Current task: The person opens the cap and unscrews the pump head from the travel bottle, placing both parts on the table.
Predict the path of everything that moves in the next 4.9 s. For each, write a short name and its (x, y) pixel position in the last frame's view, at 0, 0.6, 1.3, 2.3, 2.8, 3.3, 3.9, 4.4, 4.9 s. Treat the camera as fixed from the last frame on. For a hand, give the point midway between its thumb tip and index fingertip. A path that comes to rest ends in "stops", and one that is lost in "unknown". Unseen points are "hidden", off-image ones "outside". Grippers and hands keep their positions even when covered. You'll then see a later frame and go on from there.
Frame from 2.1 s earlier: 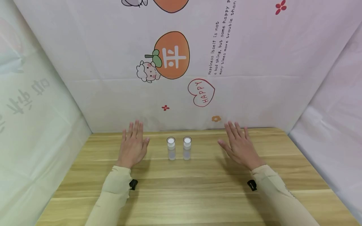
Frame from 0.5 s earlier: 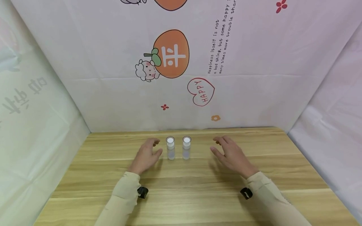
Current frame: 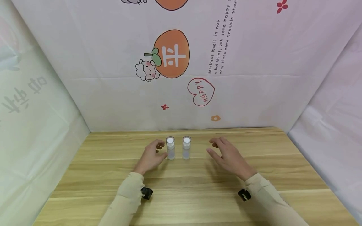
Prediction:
clear travel bottle: (171, 154) (171, 154) (172, 153) (171, 152) (173, 153) (177, 155) (181, 156) stops
clear plastic cap: (170, 141) (170, 141) (170, 142) (178, 145) (185, 149) (192, 153) (196, 154) (198, 155) (200, 154)
white pump head: (170, 143) (170, 143) (170, 143) (176, 146) (183, 149) (190, 153) (194, 154) (196, 155) (197, 155)
left hand: (170, 148) (174, 148) (176, 150) (180, 150) (182, 154) (187, 155) (188, 156) (190, 157) (192, 157)
right hand: (212, 146) (209, 149) (206, 151) (200, 152) (198, 154) stops

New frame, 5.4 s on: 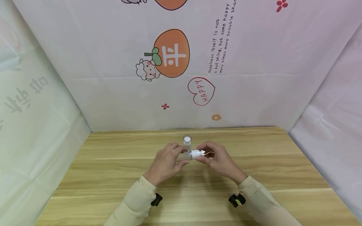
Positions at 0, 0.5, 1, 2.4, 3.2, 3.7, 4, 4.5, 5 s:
clear plastic cap: (200, 154) (201, 153) (201, 152) (202, 151) (205, 151) (209, 150) (210, 149) (215, 148) (222, 149)
right hand: (200, 154) (201, 154) (201, 154) (201, 152) (202, 152) (207, 150) (211, 149) (217, 148) (223, 147)

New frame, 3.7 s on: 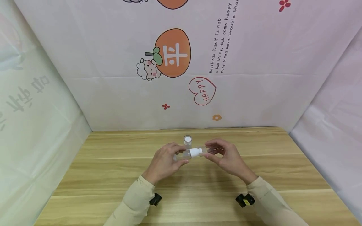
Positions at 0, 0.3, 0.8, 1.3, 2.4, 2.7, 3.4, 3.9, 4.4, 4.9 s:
clear plastic cap: (210, 151) (211, 149) (216, 149) (223, 149) (236, 149) (239, 150) (244, 149) (246, 150) stops
white pump head: (196, 152) (195, 152) (195, 154) (197, 154) (198, 157) stops
right hand: (208, 150) (212, 149) (218, 148) (224, 147) (237, 146) (240, 146) (244, 147) (247, 147) (247, 149) (249, 149)

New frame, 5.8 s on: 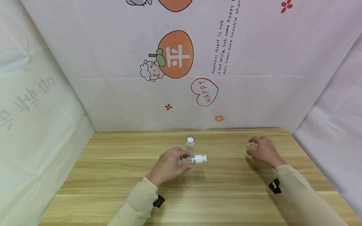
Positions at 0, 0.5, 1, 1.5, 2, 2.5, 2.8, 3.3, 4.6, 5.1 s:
right hand: (251, 147) (247, 144) (238, 146) (231, 148) (226, 151) (219, 154) (216, 155) (210, 157) (202, 156) (201, 156)

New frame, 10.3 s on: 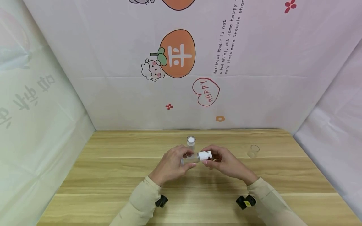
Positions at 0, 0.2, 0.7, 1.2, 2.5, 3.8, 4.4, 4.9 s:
white pump head: (205, 155) (205, 156) (205, 156) (208, 157) (219, 153) stops
right hand: (205, 158) (204, 159) (204, 159) (207, 158) (219, 152) stops

